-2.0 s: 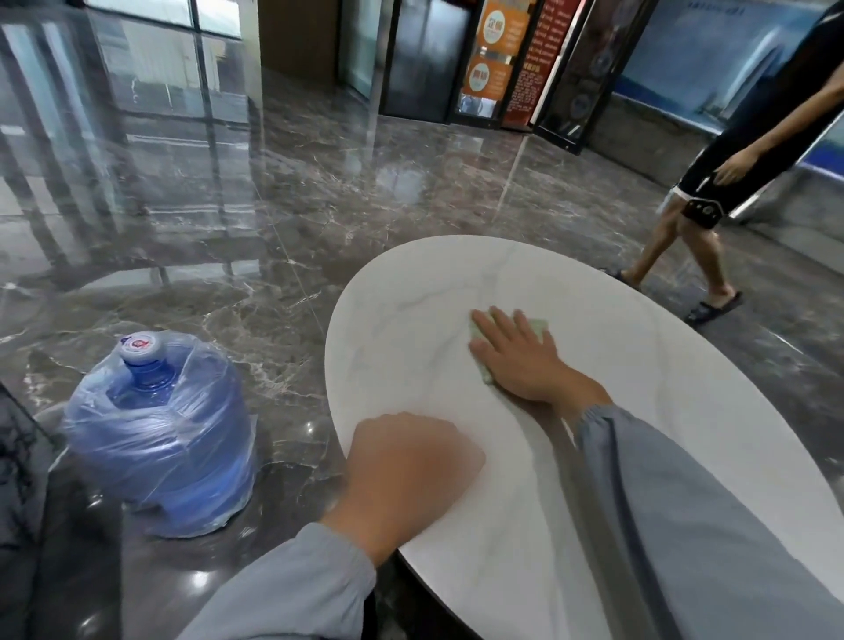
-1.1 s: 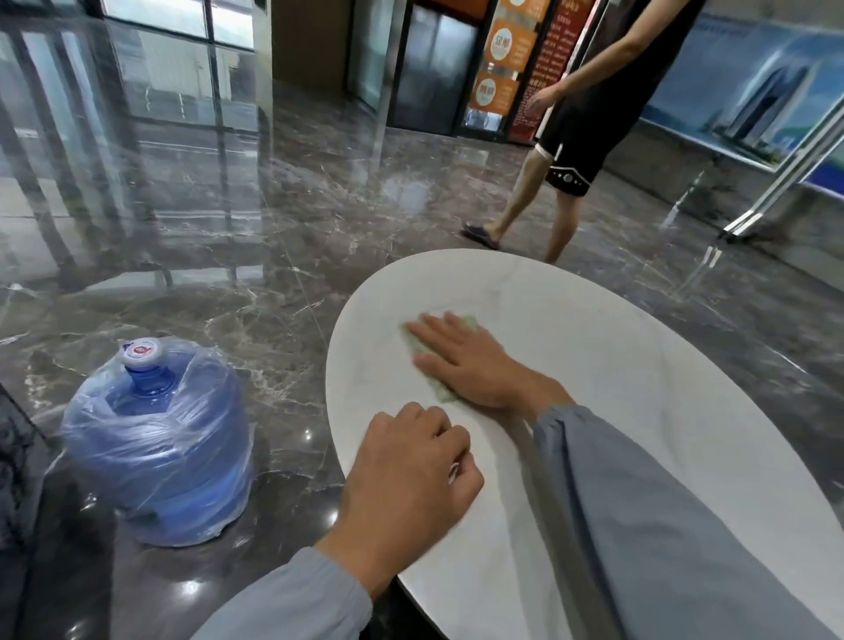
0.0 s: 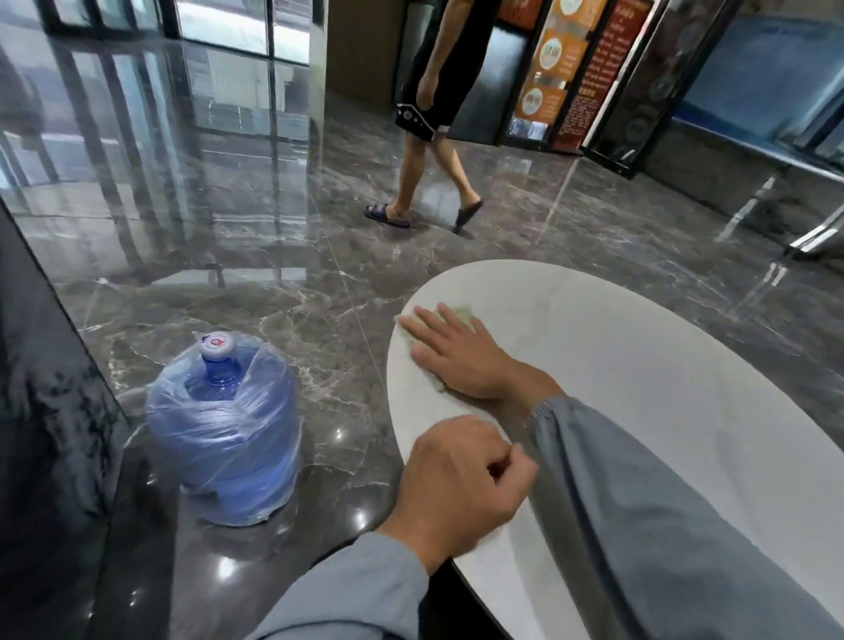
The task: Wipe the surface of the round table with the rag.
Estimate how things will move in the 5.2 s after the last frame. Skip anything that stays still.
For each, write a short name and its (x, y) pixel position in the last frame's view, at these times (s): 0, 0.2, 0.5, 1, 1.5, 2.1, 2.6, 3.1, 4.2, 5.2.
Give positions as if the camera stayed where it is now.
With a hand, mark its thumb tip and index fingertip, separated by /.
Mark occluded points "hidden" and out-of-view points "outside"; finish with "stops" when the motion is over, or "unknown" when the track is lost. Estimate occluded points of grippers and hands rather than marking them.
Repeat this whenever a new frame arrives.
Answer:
light green rag: (440, 340) (412, 365) (496, 419) (541, 582) (466, 473) (434, 439) (473, 508) outside outside outside
left hand: (516, 442)/(489, 480) (490, 433)/(489, 488) (479, 421)/(478, 472) (481, 409)/(475, 439) (421, 347)/(413, 327) (415, 327)/(411, 319) (405, 341)/(406, 322) (525, 481)/(514, 457) (570, 559)/(563, 531) (584, 564)/(568, 534)
right hand: (416, 346)/(403, 316) (406, 388)/(383, 353) (478, 443)/(452, 401) (511, 613)/(491, 532) (427, 479)/(421, 422) (378, 443)/(387, 385) (411, 525)/(422, 448) outside/(623, 639) outside/(619, 558) (827, 627)/(808, 564)

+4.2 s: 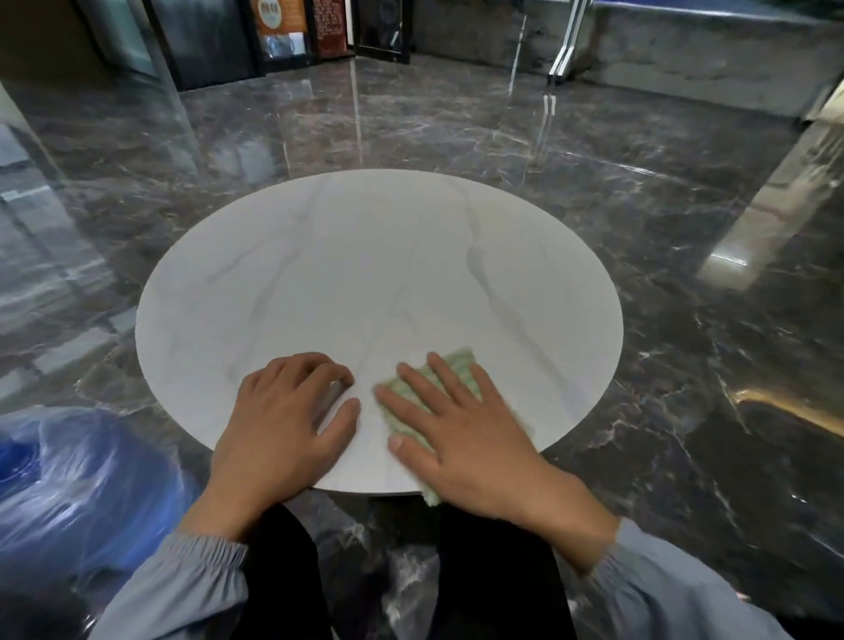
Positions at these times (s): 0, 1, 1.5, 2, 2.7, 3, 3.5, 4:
light green rag: (439, 409) (571, 341) (422, 309) (518, 247) (519, 240) (524, 225) (402, 232) (471, 206)
left hand: (348, 404)/(346, 388) (354, 400)/(348, 388) (349, 374)/(343, 358) (348, 374)/(344, 351) (357, 324)/(352, 308) stops
right hand: (396, 435)/(380, 380) (538, 338)/(529, 307) (386, 322)/(374, 291) (479, 242)/(484, 225) (494, 233)/(493, 224) (495, 219)/(498, 208) (379, 230)/(375, 217) (449, 204)/(449, 194)

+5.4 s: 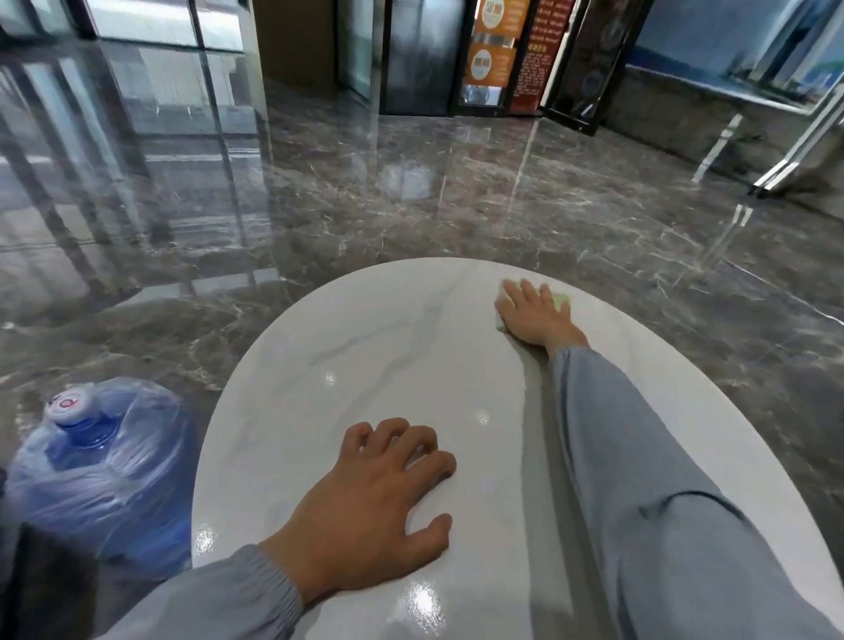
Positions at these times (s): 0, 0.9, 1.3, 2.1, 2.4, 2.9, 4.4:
light green rag: (530, 310) (648, 353) (517, 279) (272, 390) (257, 500) outside (342, 515)
left hand: (449, 519)/(447, 474) (431, 489)/(433, 450) (423, 483)/(421, 440) (349, 545)/(344, 539) (242, 599)/(248, 599) (212, 572)/(219, 575) (205, 608)/(189, 582)
right hand: (505, 302)/(508, 286) (618, 341)/(620, 330) (491, 272)/(492, 261) (251, 413)/(223, 378) (247, 572)/(194, 519) outside (297, 522)/(304, 456)

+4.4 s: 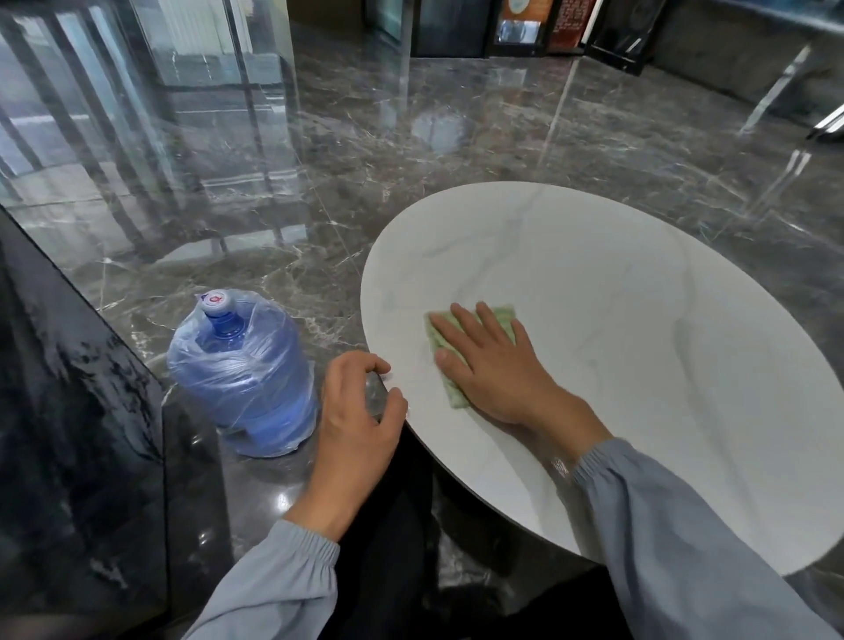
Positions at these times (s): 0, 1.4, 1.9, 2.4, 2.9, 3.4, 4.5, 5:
light green rag: (472, 350) (673, 442) (786, 471) (654, 485) (581, 417) (703, 405) (737, 370) (653, 350)
left hand: (393, 393)/(387, 371) (484, 396)/(479, 382) (485, 397)/(478, 381) (487, 400)/(479, 383) (487, 398)/(477, 382) (531, 427)/(528, 415) (542, 432)/(533, 415) (533, 427)/(529, 414)
right hand: (444, 349)/(437, 313) (631, 428)/(641, 383) (744, 447)/(747, 409) (620, 492)/(611, 431) (545, 417)/(543, 369) (669, 387)/(673, 354) (701, 349)/(708, 327) (621, 343)/(623, 313)

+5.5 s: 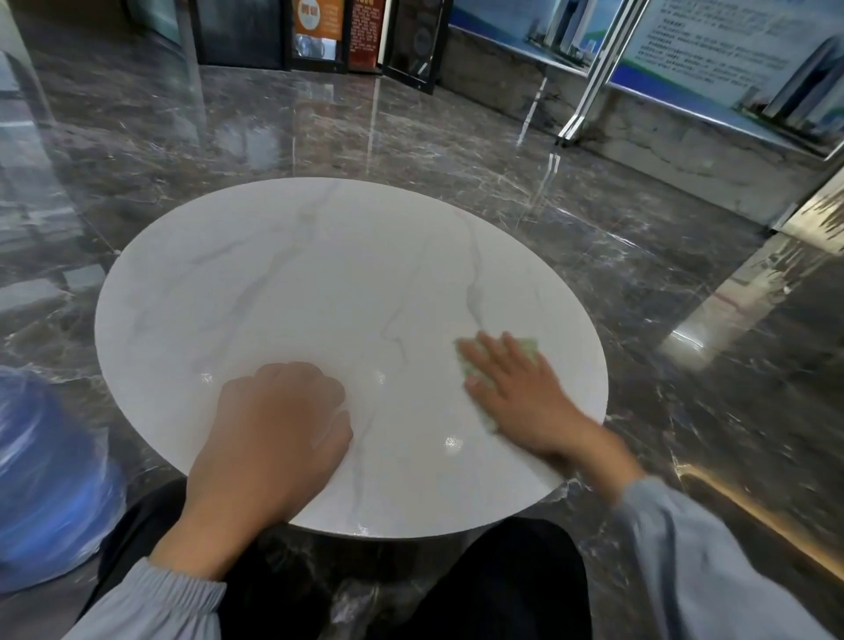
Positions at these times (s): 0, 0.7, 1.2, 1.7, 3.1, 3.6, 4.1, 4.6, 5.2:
light green rag: (498, 372) (565, 361) (447, 488) (579, 386) (442, 367) (277, 394) (393, 287) (301, 407) (240, 382)
left hand: (336, 419)/(334, 406) (333, 420)/(333, 406) (334, 419)/(334, 404) (334, 421)/(335, 404) (254, 378)/(266, 363) (185, 323)/(184, 317) (190, 325)/(193, 326) (171, 312)/(191, 325) (136, 313)/(146, 300)
right hand: (472, 376)/(464, 337) (535, 353)/(537, 328) (419, 513)/(408, 449) (558, 374)/(555, 348) (414, 365)/(405, 327) (245, 424)/(217, 376) (365, 281)/(362, 257) (286, 433)/(248, 386) (208, 413)/(175, 366)

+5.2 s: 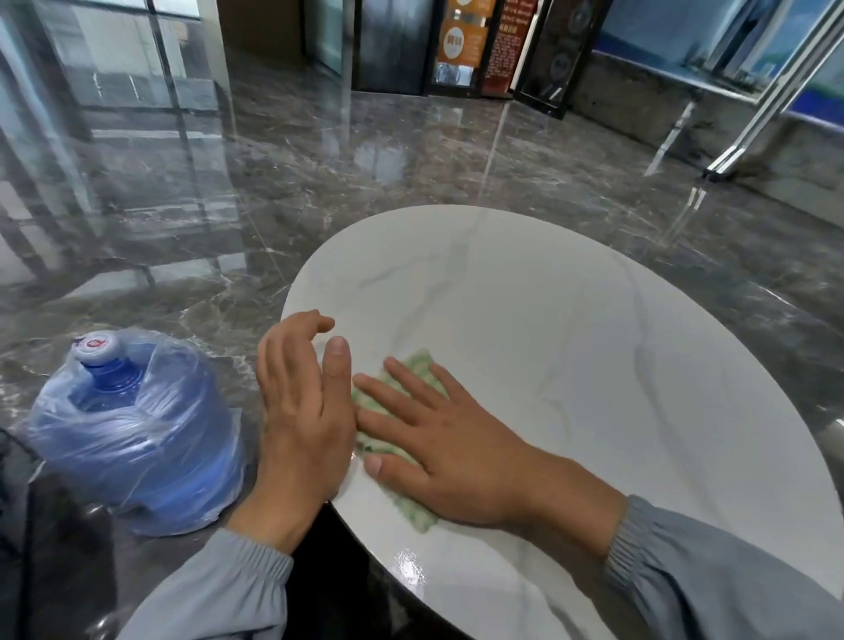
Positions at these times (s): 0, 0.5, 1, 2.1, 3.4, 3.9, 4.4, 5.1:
light green rag: (402, 429) (414, 326) (427, 280) (333, 277) (660, 357) (513, 356) (757, 426) (638, 457)
left hand: (328, 345)/(332, 328) (265, 354)/(267, 316) (271, 355)/(272, 314) (366, 366)/(360, 371) (400, 389)/(376, 376) (378, 384)/(373, 371) (387, 386)/(375, 377) (364, 382)/(353, 385)
right hand: (371, 458)/(345, 399) (385, 332)/(374, 295) (395, 275)/(394, 250) (311, 283)/(295, 257) (630, 341)/(633, 319) (483, 352)/(477, 318) (718, 404)/(719, 381) (605, 450)/(595, 399)

